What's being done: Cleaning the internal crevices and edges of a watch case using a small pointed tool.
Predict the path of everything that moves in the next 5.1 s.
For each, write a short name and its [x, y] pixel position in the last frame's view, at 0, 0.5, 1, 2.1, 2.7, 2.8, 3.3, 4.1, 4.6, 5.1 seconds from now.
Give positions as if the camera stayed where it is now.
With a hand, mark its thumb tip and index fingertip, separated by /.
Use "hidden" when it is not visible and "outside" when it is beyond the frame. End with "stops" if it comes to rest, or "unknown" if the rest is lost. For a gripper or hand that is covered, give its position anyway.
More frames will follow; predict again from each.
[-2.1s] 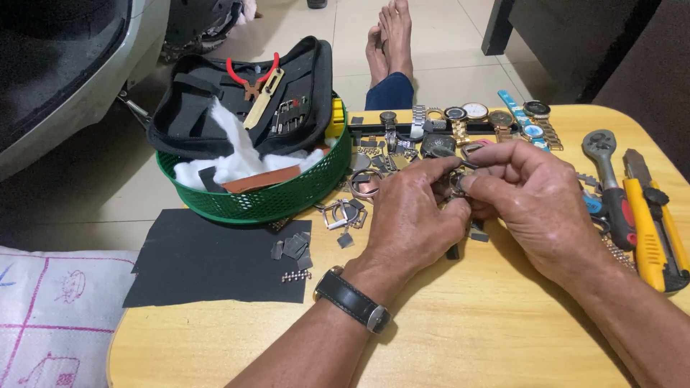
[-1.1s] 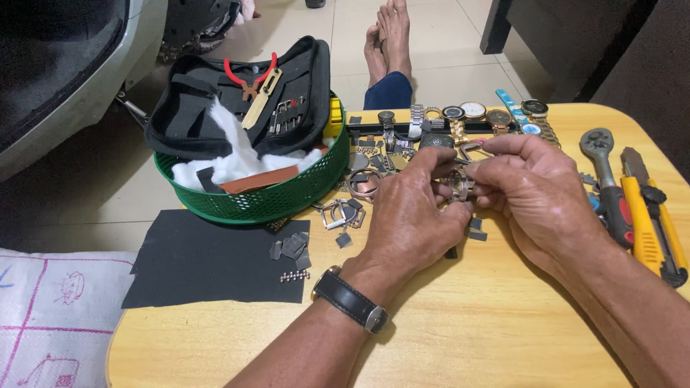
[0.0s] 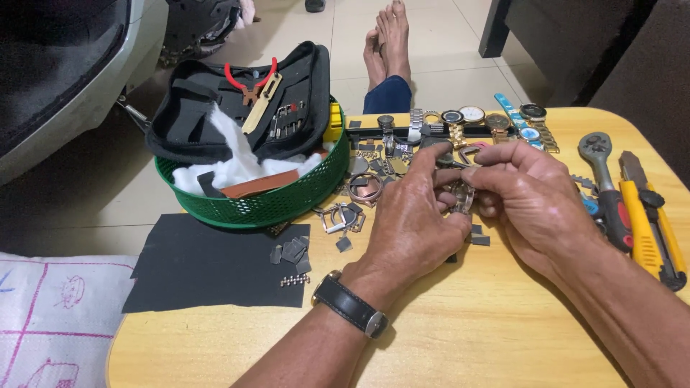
left hand: [455, 221]/[446, 145] [452, 223]/[443, 142] [457, 221]/[447, 141] [467, 208]/[444, 157] [463, 214]/[439, 147] [467, 214]/[440, 147] [468, 214]/[441, 144] [465, 216]/[447, 144] [460, 220]/[455, 147] [464, 213]/[455, 221]
right hand: [474, 173]/[476, 156] [474, 176]/[477, 156] [471, 175]/[466, 168] [464, 181]/[459, 182] [464, 179]/[464, 178] [466, 174]/[466, 171] [467, 182]/[467, 186] [467, 178]/[468, 173] [469, 179]/[471, 173] [469, 179]/[472, 178]

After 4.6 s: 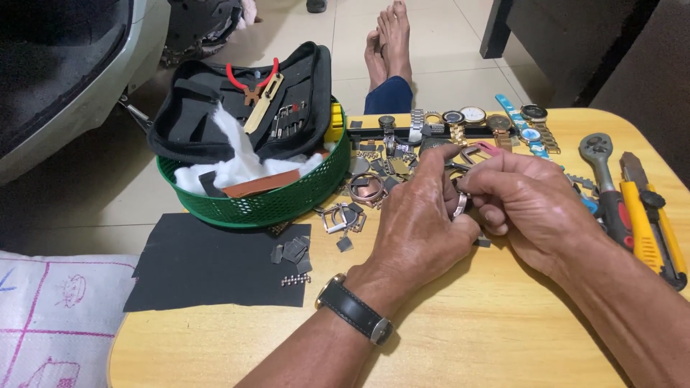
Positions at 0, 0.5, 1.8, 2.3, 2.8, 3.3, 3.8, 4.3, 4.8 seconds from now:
left hand: [461, 220]/[456, 147] [465, 213]/[456, 221] [463, 216]/[454, 222] [462, 216]/[452, 222] [461, 216]/[452, 223] [463, 213]/[453, 221] stops

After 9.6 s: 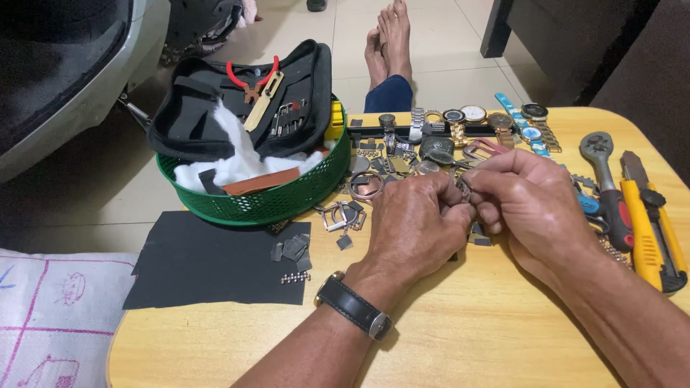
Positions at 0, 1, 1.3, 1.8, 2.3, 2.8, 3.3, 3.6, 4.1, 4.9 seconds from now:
left hand: [458, 211]/[459, 220] [457, 215]/[454, 224] [458, 214]/[454, 224] [459, 209]/[456, 219] [460, 208]/[455, 219] [455, 203]/[453, 210] [459, 200]/[454, 209] [460, 201]/[458, 208] stops

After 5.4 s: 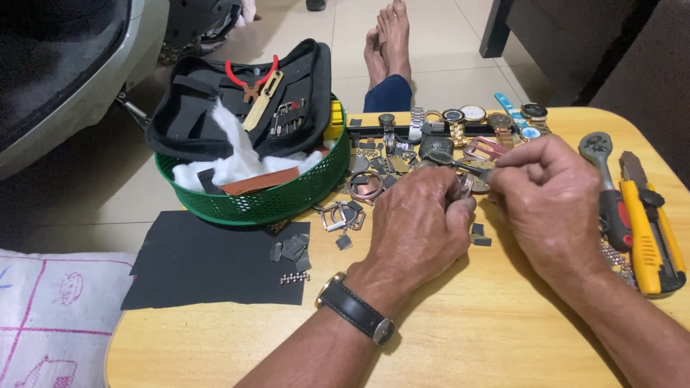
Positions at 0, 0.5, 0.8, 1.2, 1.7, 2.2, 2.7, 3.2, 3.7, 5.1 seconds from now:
small folded gray sandpaper piece: [485, 175] [484, 171] [476, 178] [472, 179] [473, 181] [476, 181] [476, 180] [480, 177] [484, 170] [471, 159]
left hand: [461, 201]/[457, 211] [463, 199]/[455, 207] [463, 203]/[458, 213] [464, 202]/[459, 207] [466, 206]/[464, 205] [464, 206]/[459, 208] [466, 207]/[466, 206] [468, 201]/[461, 208] [467, 195]/[461, 204] [471, 194]/[469, 194]
right hand: [500, 173]/[503, 163] [495, 176]/[497, 165] [484, 181]/[485, 169] [482, 180]/[484, 168] [484, 182]/[485, 170] [488, 182]/[489, 171] [488, 181]/[489, 169] [489, 180]/[493, 163] [492, 173]/[495, 153] [487, 167]/[480, 152]

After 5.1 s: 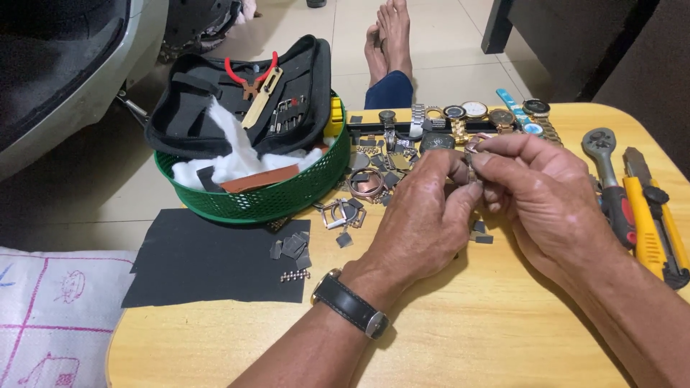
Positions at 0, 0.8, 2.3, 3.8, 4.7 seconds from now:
small folded gray sandpaper piece: [471, 154] [483, 150] [466, 155] [475, 168] [475, 172]
left hand: [471, 189]/[469, 189] [473, 194]/[466, 165] [468, 189]/[472, 154] [469, 192]/[452, 156] [471, 202]/[453, 161]
right hand: [486, 162]/[480, 147] [494, 155]/[490, 140] [482, 162]/[478, 151] [489, 170]/[481, 149] [487, 165]/[489, 162]

